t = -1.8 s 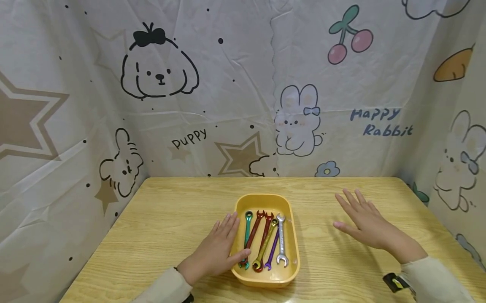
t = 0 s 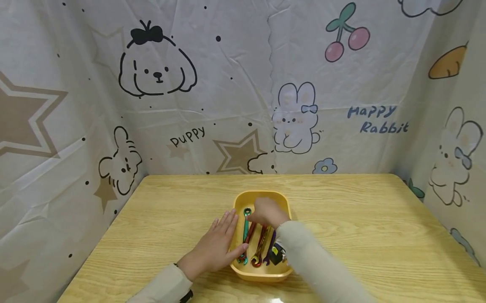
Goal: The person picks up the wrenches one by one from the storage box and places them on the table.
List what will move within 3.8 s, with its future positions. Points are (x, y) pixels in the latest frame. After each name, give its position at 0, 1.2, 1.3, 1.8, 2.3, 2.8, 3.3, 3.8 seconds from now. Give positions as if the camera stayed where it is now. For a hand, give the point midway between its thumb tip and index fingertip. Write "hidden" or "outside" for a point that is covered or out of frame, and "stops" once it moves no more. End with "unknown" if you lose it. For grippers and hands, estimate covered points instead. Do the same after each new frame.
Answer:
red combination wrench: (250, 234) (248, 230) (247, 230) (247, 227) (246, 220) (262, 204) (307, 207) (313, 227)
right hand: (251, 218) (246, 224) (246, 224) (246, 222) (245, 215) (260, 196) (302, 202) (309, 222)

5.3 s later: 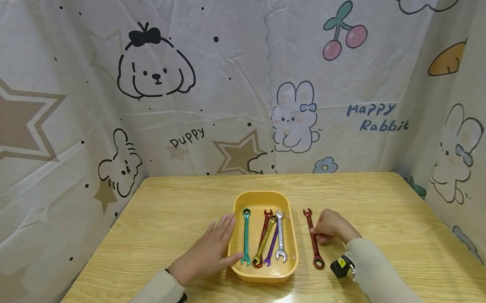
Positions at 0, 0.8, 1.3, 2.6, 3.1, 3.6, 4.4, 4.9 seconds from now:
right hand: (312, 231) (312, 231) (302, 206) (245, 224) (245, 225) (247, 226) (246, 225) (242, 226)

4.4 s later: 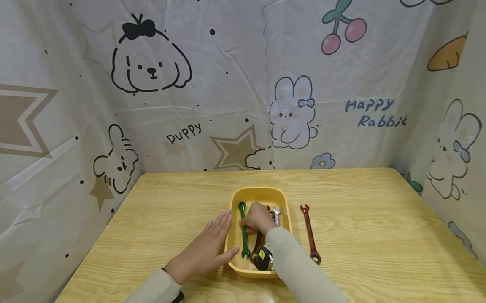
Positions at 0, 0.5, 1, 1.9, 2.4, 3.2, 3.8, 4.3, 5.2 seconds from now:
teal combination wrench: (244, 230) (239, 229) (240, 220) (299, 208) (326, 222) (324, 233) (321, 233) (320, 233) (313, 225)
right hand: (243, 221) (240, 223) (240, 214) (295, 200) (322, 215) (322, 225) (322, 226) (323, 227) (317, 213)

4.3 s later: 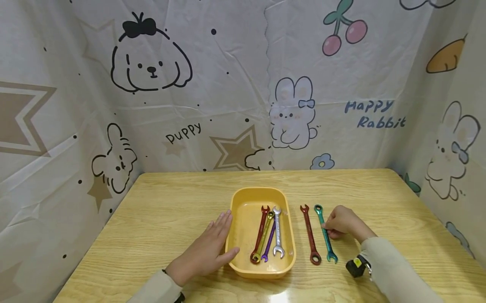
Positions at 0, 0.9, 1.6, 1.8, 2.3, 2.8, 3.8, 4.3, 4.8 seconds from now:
right hand: (323, 227) (317, 214) (264, 199) (261, 207) (262, 216) (261, 223) (261, 224) (259, 224) (257, 221)

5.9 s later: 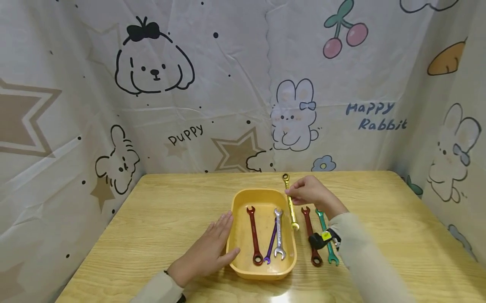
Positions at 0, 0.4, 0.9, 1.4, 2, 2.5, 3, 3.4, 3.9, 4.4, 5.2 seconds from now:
gold combination wrench: (291, 202) (335, 215) (346, 232) (341, 235) (340, 236) (341, 237) (341, 237) (340, 237) (346, 237) stops
right hand: (285, 193) (327, 205) (339, 222) (334, 224) (333, 225) (335, 227) (335, 227) (334, 223) (302, 200) (262, 204) (253, 224)

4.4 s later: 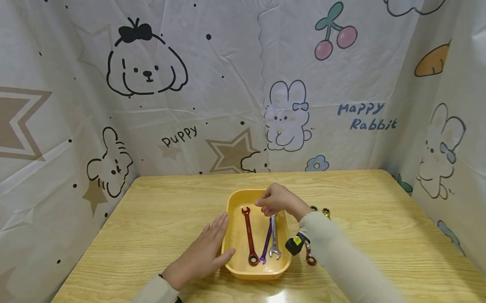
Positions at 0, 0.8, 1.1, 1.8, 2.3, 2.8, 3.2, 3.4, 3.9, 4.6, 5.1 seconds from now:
red combination wrench: (249, 236) (249, 236) (250, 235) (250, 235) (249, 233) (248, 229) (255, 216) (267, 210) (314, 211) (344, 230) (344, 232)
right hand: (257, 204) (248, 224) (246, 225) (249, 227) (248, 227) (247, 223) (252, 210) (264, 204) (308, 205) (338, 224) (338, 225)

